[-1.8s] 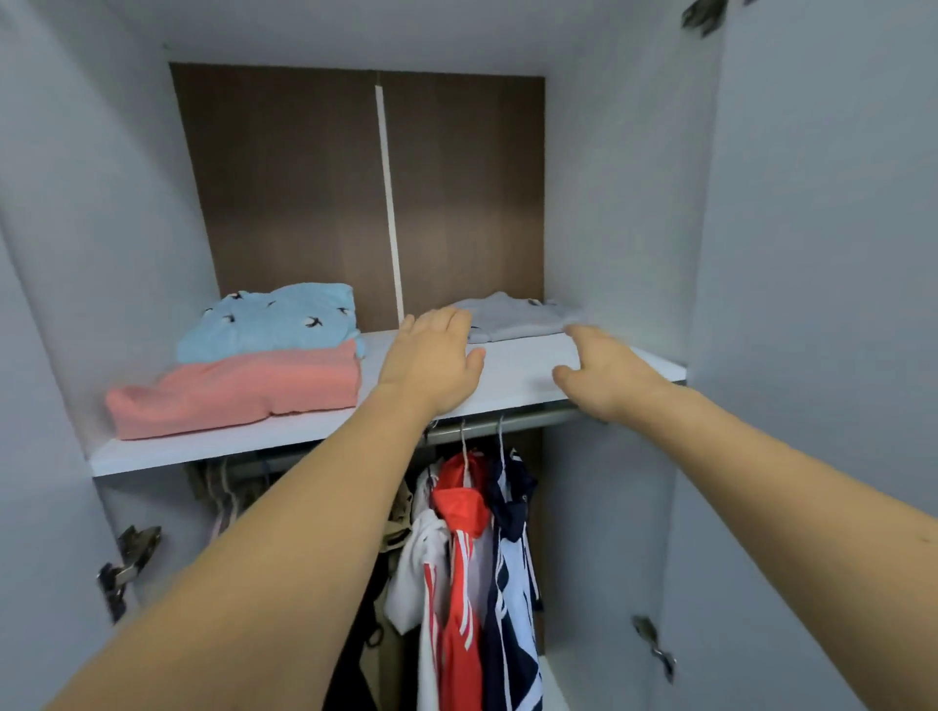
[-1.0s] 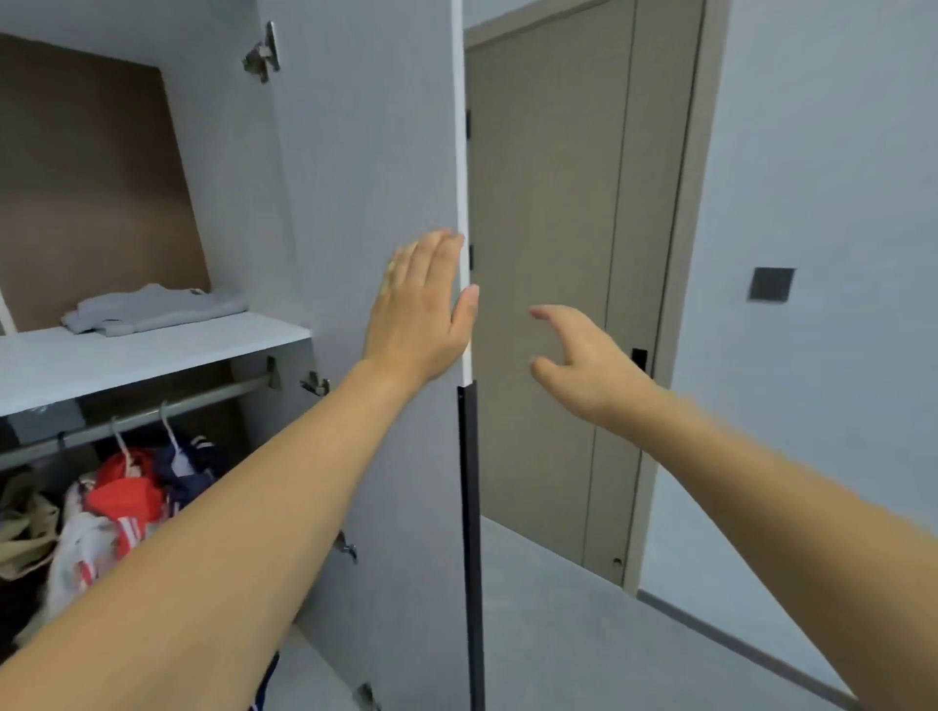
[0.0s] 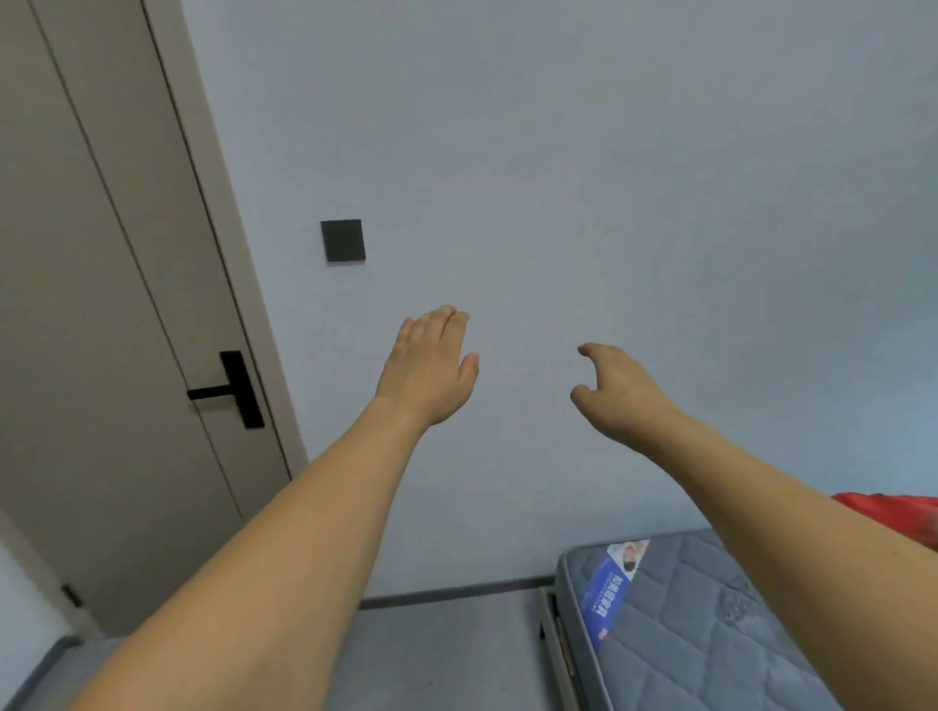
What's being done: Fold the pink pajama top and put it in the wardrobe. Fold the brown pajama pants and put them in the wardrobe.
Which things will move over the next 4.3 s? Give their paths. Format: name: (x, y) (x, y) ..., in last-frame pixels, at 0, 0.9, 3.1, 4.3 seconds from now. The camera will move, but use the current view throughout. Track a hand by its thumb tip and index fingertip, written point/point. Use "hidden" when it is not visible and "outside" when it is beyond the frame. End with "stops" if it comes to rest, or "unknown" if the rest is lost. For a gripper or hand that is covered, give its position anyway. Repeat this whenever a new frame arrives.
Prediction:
brown fleece pajama pants: hidden (868, 421) (824, 642) (860, 637)
left hand: (471, 349)/(459, 311) (718, 333)/(726, 317) (746, 643)/(737, 642) (851, 674)/(828, 680)
right hand: (584, 383)/(586, 344) (792, 391)/(807, 380) (794, 710)/outside outside

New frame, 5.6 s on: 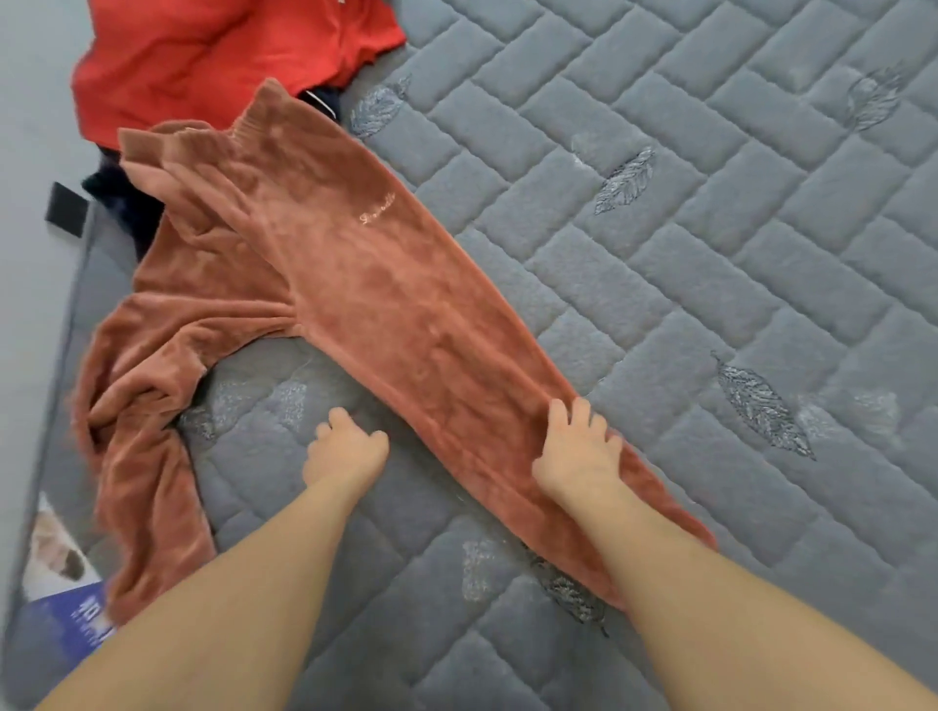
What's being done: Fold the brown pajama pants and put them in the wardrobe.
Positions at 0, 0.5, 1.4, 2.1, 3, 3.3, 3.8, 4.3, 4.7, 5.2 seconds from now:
brown fleece pajama pants: (344, 308) (314, 304) (276, 331) (284, 309) (288, 270) (305, 287) (307, 293) (283, 294) (275, 307) (396, 344)
left hand: (372, 434)/(343, 426) (166, 557)/(103, 550) (157, 511)/(174, 512) (165, 278)/(134, 260) (148, 191)/(115, 197) (188, 227)/(146, 215) (192, 227)/(152, 216) (159, 323)/(130, 318) (137, 352)/(157, 329) (415, 306)/(419, 287)
right hand: (547, 458)/(555, 405) (251, 436)/(256, 442) (291, 470)/(285, 479) (303, 250)/(322, 222) (269, 117)/(297, 64) (276, 203)/(278, 169) (278, 203)/(278, 167) (218, 461)/(218, 450) (210, 541)/(210, 529) (516, 434)/(516, 446)

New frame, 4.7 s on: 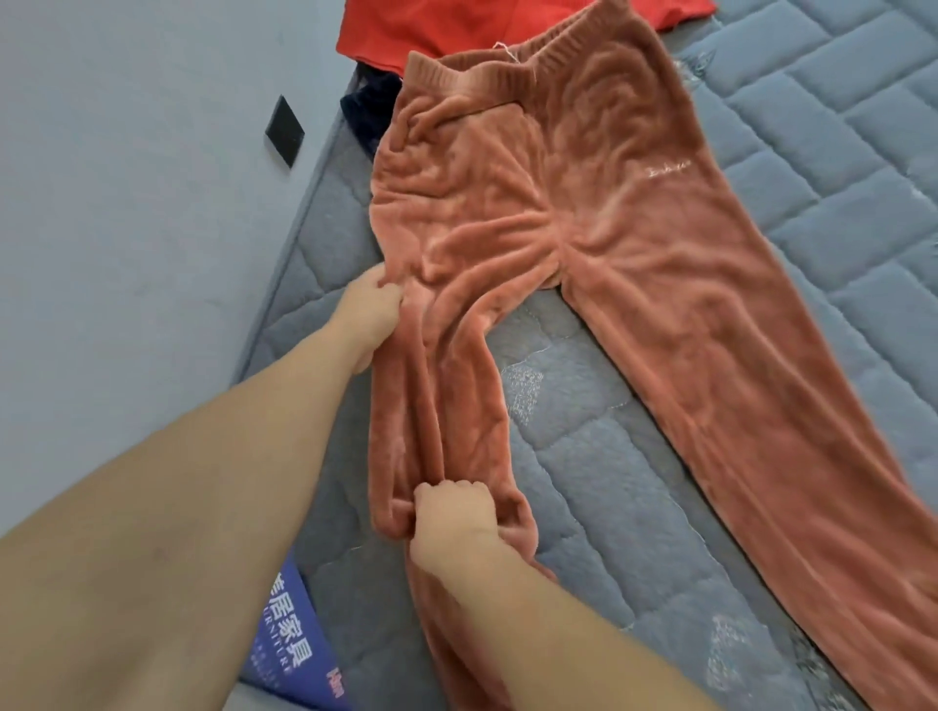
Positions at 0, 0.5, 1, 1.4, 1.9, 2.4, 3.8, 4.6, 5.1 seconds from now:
brown fleece pajama pants: (564, 279) (711, 358) (763, 351) (887, 394) (850, 397) (796, 374) (669, 279) (673, 284) (685, 329)
left hand: (396, 293)/(421, 273) (769, 319)/(753, 296) (886, 533)/(855, 502) outside (923, 535)/(926, 499) (844, 646)/(840, 612) outside (643, 271)/(642, 198) (628, 290)/(643, 196)
right hand: (426, 527)/(419, 510) (844, 508)/(822, 519) outside outside outside outside (731, 198)/(752, 200) (727, 218)/(732, 230) (710, 235)/(739, 221)

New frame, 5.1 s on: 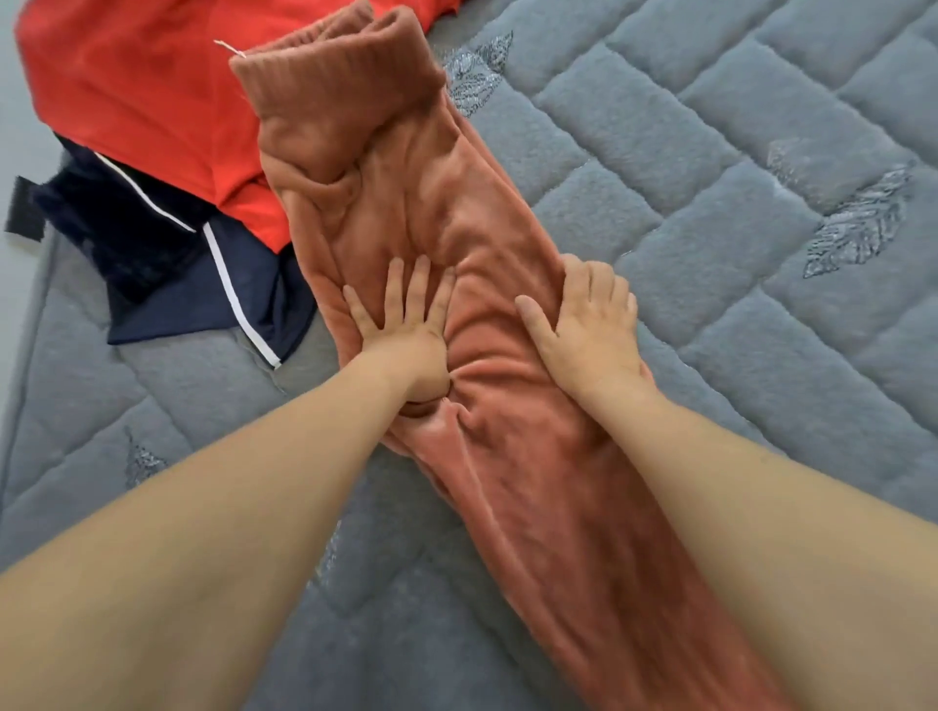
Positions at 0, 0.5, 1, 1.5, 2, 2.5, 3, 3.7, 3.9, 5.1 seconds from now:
brown fleece pajama pants: (520, 418) (559, 483) (621, 561) outside (630, 658) (530, 454) (526, 441) (522, 448) (530, 433) (618, 701)
left hand: (458, 367)/(438, 257) outside/(651, 647) outside outside outside/(590, 619) (435, 242)/(390, 215) (429, 275)/(436, 261) (395, 324)/(390, 317) outside/(598, 616) (537, 676)/(498, 598)
right hand: (526, 298)/(568, 265) (794, 704)/(816, 646) outside outside (776, 593)/(723, 642) (570, 309)/(559, 260) (496, 367)/(511, 306) (584, 387)/(622, 310) (665, 513)/(714, 470) (609, 581)/(653, 483)

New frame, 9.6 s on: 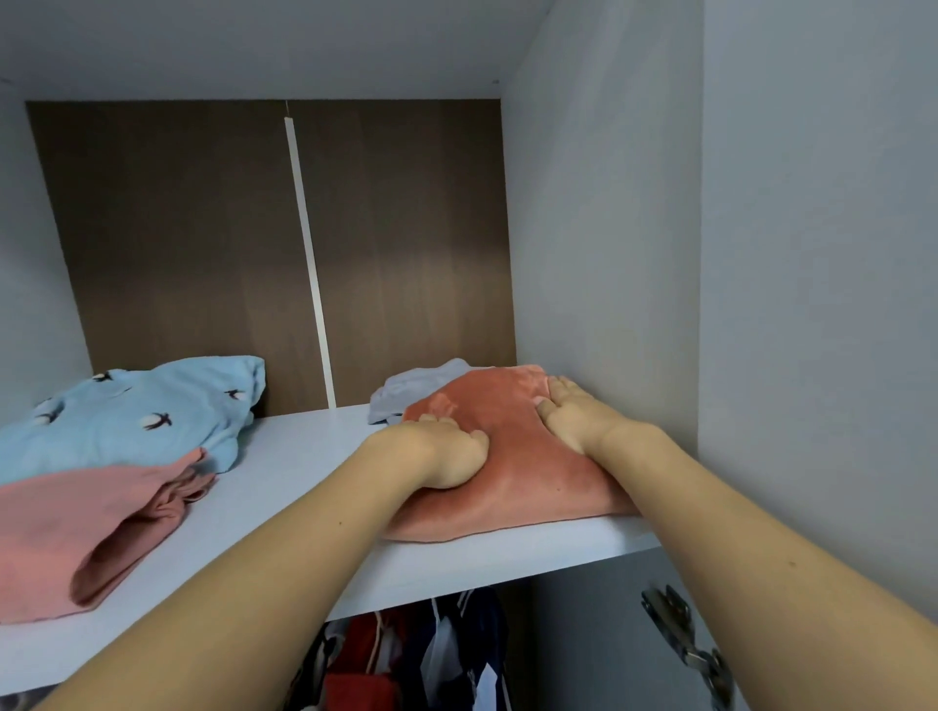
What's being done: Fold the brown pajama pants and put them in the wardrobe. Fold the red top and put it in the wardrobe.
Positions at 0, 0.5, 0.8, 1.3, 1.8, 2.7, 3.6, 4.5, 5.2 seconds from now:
brown fleece pajama pants: (510, 454) (510, 449) (511, 430) (515, 417) (515, 417) hidden hidden hidden hidden
left hand: (476, 427)/(443, 414) (470, 428)/(439, 410) (428, 424)/(409, 396) (579, 580)/(482, 343) unknown
right hand: (536, 397)/(552, 376) (547, 385)/(552, 382) (581, 395)/(595, 369) unknown

